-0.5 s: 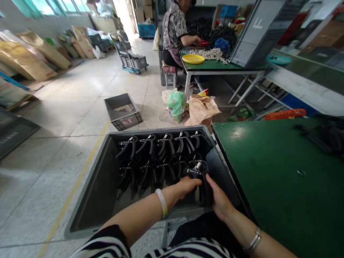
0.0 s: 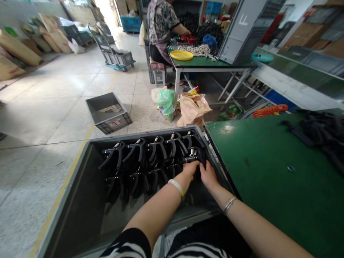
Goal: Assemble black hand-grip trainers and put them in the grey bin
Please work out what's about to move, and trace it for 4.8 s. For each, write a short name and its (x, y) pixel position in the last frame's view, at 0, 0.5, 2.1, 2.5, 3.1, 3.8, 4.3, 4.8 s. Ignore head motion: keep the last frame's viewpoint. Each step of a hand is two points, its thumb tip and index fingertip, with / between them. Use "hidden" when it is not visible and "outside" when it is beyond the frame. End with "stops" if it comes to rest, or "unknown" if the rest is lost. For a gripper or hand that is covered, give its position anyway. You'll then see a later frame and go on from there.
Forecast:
left hand: (201, 161)/(198, 162) (194, 156)/(198, 160) (186, 154)/(181, 153) (194, 158)/(184, 150) (190, 156)/(185, 151) (189, 164)/(188, 162) (188, 159)/(187, 157) (182, 168)/(181, 163)
right hand: (200, 161)/(204, 157) (199, 168)/(198, 153) (208, 187)/(205, 188) (203, 181)/(205, 180) (195, 176)/(196, 174) (193, 173)/(195, 170) (209, 170)/(205, 177) (207, 175)/(208, 176)

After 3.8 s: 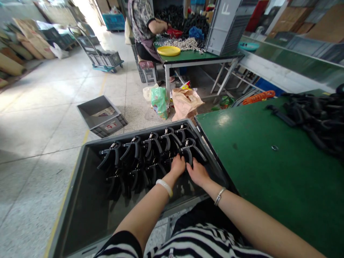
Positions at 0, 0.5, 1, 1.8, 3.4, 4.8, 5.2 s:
left hand: (184, 157)/(183, 154) (183, 152)/(181, 150) (178, 160)/(177, 157) (184, 156)/(178, 154) (186, 148)/(178, 145) outside outside
right hand: (188, 164)/(190, 161) (202, 159)/(200, 166) (201, 164)/(203, 165) (188, 170)/(188, 170) unknown

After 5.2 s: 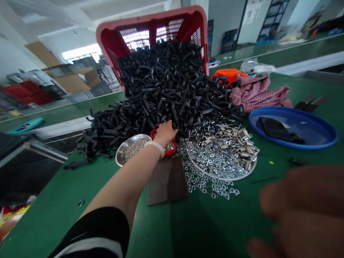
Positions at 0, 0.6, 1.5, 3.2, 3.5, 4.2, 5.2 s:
black grip handle with tubular head: hidden (166, 126) (176, 167) (169, 168) (166, 173) (157, 184) (164, 189)
small silver metal bracket: hidden hidden (206, 134) (182, 166) (172, 172) (163, 169) (157, 166)
left hand: (177, 131)/(172, 123) (165, 123)/(164, 119) (184, 170)/(182, 168) (182, 168)/(180, 165) unknown

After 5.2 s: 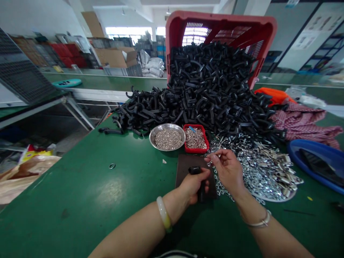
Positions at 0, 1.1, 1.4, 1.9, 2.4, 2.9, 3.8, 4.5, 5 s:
black grip handle with tubular head: (200, 183) (192, 174) (191, 173) (193, 172) (192, 174) (192, 172) (192, 175) (191, 175) (191, 172)
small silver metal bracket: (208, 159) (195, 158) (193, 157) (195, 159) (195, 159) (193, 157) (191, 159) hidden hidden
adjusting screw with black knob: hidden hidden hidden hidden hidden hidden hidden (227, 145) (217, 152)
left hand: (209, 171)/(206, 171) (202, 167)/(201, 163) (199, 163)/(199, 161) (197, 164)/(200, 161) (199, 166)/(200, 162) (194, 160)/(199, 162) (197, 156)/(198, 162) (192, 155)/(197, 162) unknown
right hand: (211, 155)/(214, 154) (217, 142)/(216, 144) (224, 143)/(223, 144) (224, 142)/(222, 143) (225, 145)/(223, 146) (207, 149)/(205, 149) (244, 134)/(242, 136) (224, 145)/(225, 140) (194, 182)/(184, 171)

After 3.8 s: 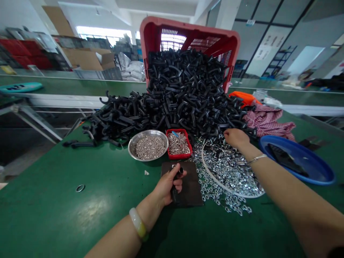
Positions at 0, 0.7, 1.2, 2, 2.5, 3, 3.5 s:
black grip handle with tubular head: (175, 186) (173, 185) (173, 183) (172, 179) (175, 183) (175, 179) (175, 183)
small silver metal bracket: (174, 167) hidden hidden (166, 164) (171, 167) (169, 166) (171, 170)
adjusting screw with black knob: hidden (207, 149) (197, 158) (180, 175) (186, 181) (181, 174) (180, 179)
right hand: (222, 136)/(221, 137) (204, 149)/(205, 144) (174, 197)/(161, 186) (179, 180)/(182, 179) (184, 168)/(188, 190) (182, 169)/(186, 186) (183, 174)/(185, 190)

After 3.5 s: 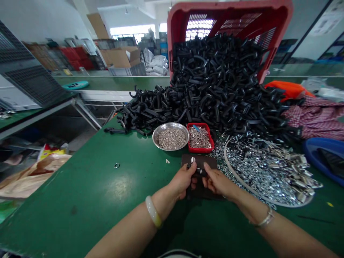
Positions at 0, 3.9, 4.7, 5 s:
black grip handle with tubular head: (196, 174) (204, 168) (197, 167) (197, 165)
small silver metal bracket: (193, 161) (212, 169) (211, 169) (208, 163)
wooden-handled hammer: hidden (259, 185) (230, 179) hidden
left hand: (199, 160)/(196, 168) (206, 161)/(204, 161) (205, 179)/(197, 161) (206, 176)/(197, 158)
right hand: (205, 166)/(205, 183) (267, 223)/(271, 196) (248, 209)/(238, 184) unknown

